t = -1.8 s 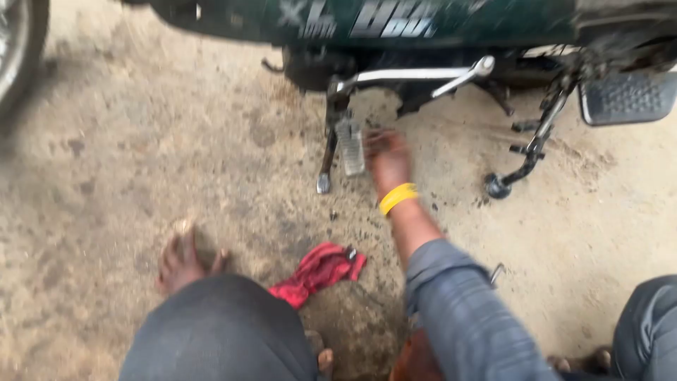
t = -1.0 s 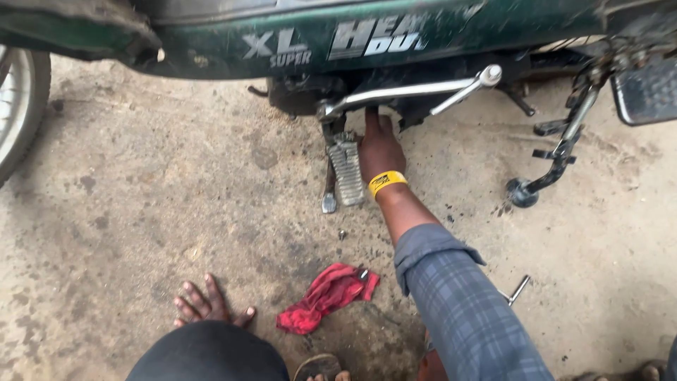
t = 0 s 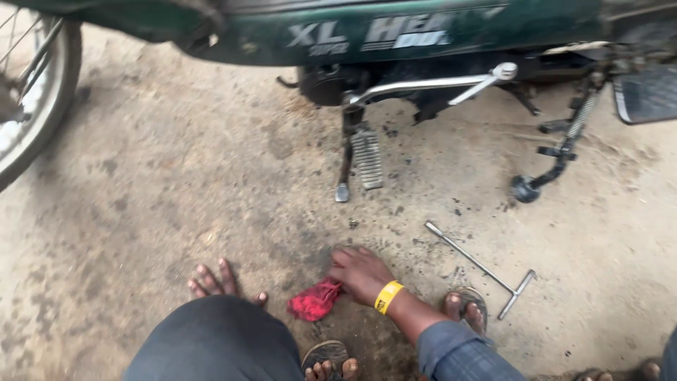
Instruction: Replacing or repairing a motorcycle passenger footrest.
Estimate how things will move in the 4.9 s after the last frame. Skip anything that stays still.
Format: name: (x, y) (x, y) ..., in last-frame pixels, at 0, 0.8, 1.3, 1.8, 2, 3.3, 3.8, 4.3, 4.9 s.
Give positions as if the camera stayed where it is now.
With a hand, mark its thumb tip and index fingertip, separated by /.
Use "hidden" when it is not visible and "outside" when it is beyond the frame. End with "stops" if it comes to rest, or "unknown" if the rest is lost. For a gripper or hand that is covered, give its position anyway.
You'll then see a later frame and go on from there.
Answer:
red cloth rag: (316, 300) (393, 123) (389, 136) (359, 132) (378, 139) (318, 321) stops
left hand: (272, 349)/(225, 324) (266, 296)/(224, 264) (265, 300)/(224, 266) stops
right hand: (342, 287)/(337, 277) (365, 117)/(375, 102) (372, 170)/(375, 169) (368, 127)/(366, 120) (383, 130)/(373, 128) (437, 142)/(441, 137) (468, 89)/(452, 86) (474, 102)/(456, 99) (414, 117)/(402, 109)

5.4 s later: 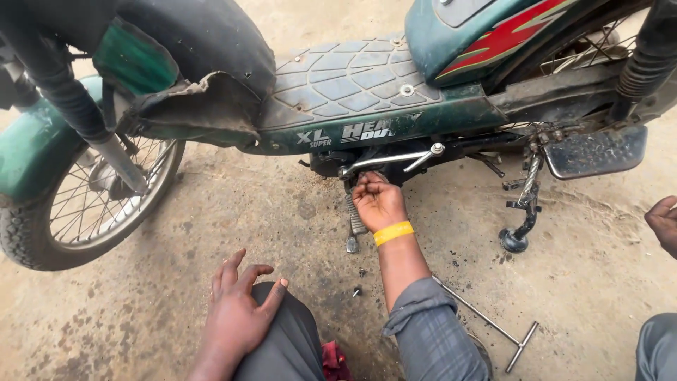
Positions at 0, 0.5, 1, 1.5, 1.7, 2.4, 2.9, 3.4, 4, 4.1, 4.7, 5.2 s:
small dark bolt: (362, 272) (362, 272) (362, 272) (362, 272) (362, 272) (362, 272) hidden hidden hidden (355, 262) (374, 198) hidden
left hand: (284, 283)/(270, 264) (277, 287)/(265, 269) (270, 287)/(256, 269) (249, 286)/(239, 268) (237, 284)/(228, 270) (246, 277)/(236, 265) (253, 271)/(247, 257) (191, 304)/(218, 315) (304, 245)/(305, 242) (293, 223)/(296, 225) (319, 196)/(320, 177) (323, 179)/(334, 171)
right hand: (369, 182)/(370, 173) (367, 171)/(371, 171) (372, 171)/(370, 171) (374, 177)/(369, 177) (409, 187)/(400, 185) (374, 176)/(376, 168) (370, 181)/(370, 180) (429, 225)/(429, 218) (348, 251)/(347, 246) (349, 257)/(346, 252) (367, 190)/(369, 189) (352, 174)/(351, 174)

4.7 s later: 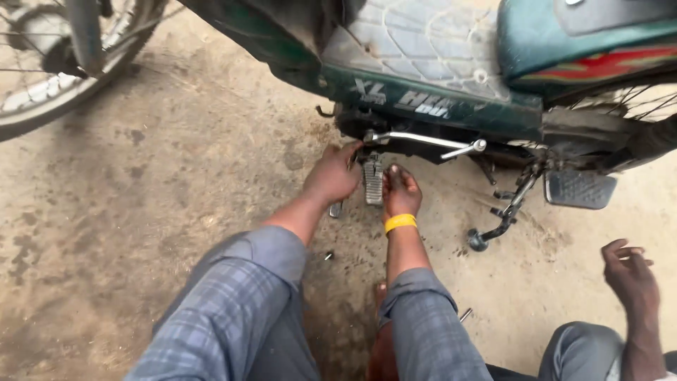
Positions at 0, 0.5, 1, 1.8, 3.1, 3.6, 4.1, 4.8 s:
left hand: (357, 165)/(359, 140) (360, 143)/(369, 136) (358, 137)/(369, 138) (366, 136)/(363, 137) (367, 137)/(368, 138) (376, 138)/(367, 138) (368, 133)/(365, 134) (401, 149)/(385, 125)
right hand: (393, 165)/(393, 164) (383, 143)/(381, 143) (379, 147)/(378, 142) (376, 136)/(377, 124) (378, 139)/(375, 133) (380, 141)/(375, 136) (380, 139)/(371, 134) (382, 145)/(384, 143)

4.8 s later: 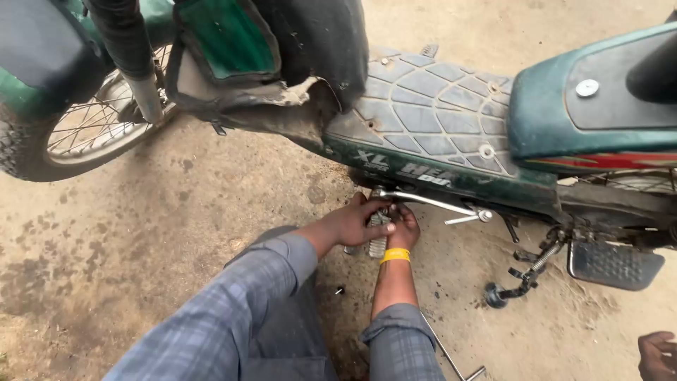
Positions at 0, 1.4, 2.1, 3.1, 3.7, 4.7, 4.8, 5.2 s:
left hand: (392, 230)/(387, 199) (386, 229)/(379, 191) (388, 222)/(378, 195) (386, 233)/(376, 199) (381, 215)/(388, 203) (396, 211)/(381, 202) (397, 212)/(389, 205) (388, 208)/(388, 196)

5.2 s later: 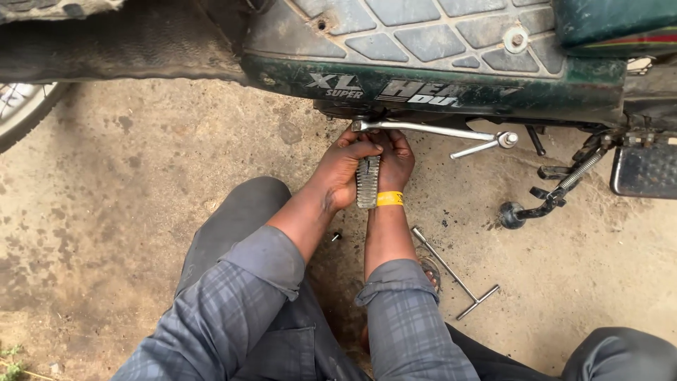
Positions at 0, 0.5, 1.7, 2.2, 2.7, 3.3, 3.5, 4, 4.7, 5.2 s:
left hand: (378, 147)/(376, 129) (375, 150)/(372, 135) (378, 162)/(365, 135) (367, 168)/(353, 132) (369, 172)/(359, 136) (373, 179)/(362, 144) (372, 177)/(362, 144) (375, 167)/(362, 134) (325, 176)/(302, 148) (334, 175)/(318, 154)
right hand: (381, 131)/(382, 126) (381, 130)/(381, 128) (382, 132)/(385, 133) (376, 126)/(380, 122) (378, 133)/(381, 130) (376, 140)/(380, 138) (375, 138)/(378, 138) (377, 131)/(379, 135) (370, 126)/(366, 124) (376, 127)/(366, 127)

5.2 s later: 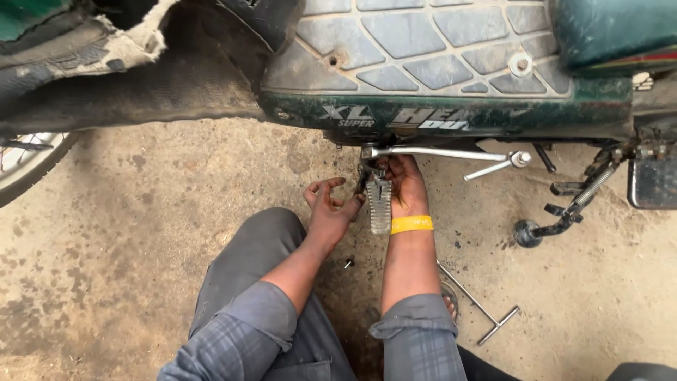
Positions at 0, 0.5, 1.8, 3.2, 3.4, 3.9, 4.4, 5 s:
metal T-handle socket wrench: (469, 295) (469, 295) (469, 295) (469, 295) (469, 295) (469, 295) (469, 295) (472, 308)
left hand: (361, 200)/(343, 180) (358, 198)/(349, 191) (353, 186)/(350, 186) (348, 181)/(348, 184) (351, 182)/(354, 184) (351, 181)/(354, 183) (343, 182)/(352, 182) (359, 203)/(361, 214)
right hand: (399, 152)/(388, 152) (391, 157)/(385, 155) (392, 155)/(386, 156) (396, 159)/(391, 157) (395, 160)/(388, 158) (395, 158)/(392, 158) (396, 162)/(388, 161) (479, 298)/(488, 291)

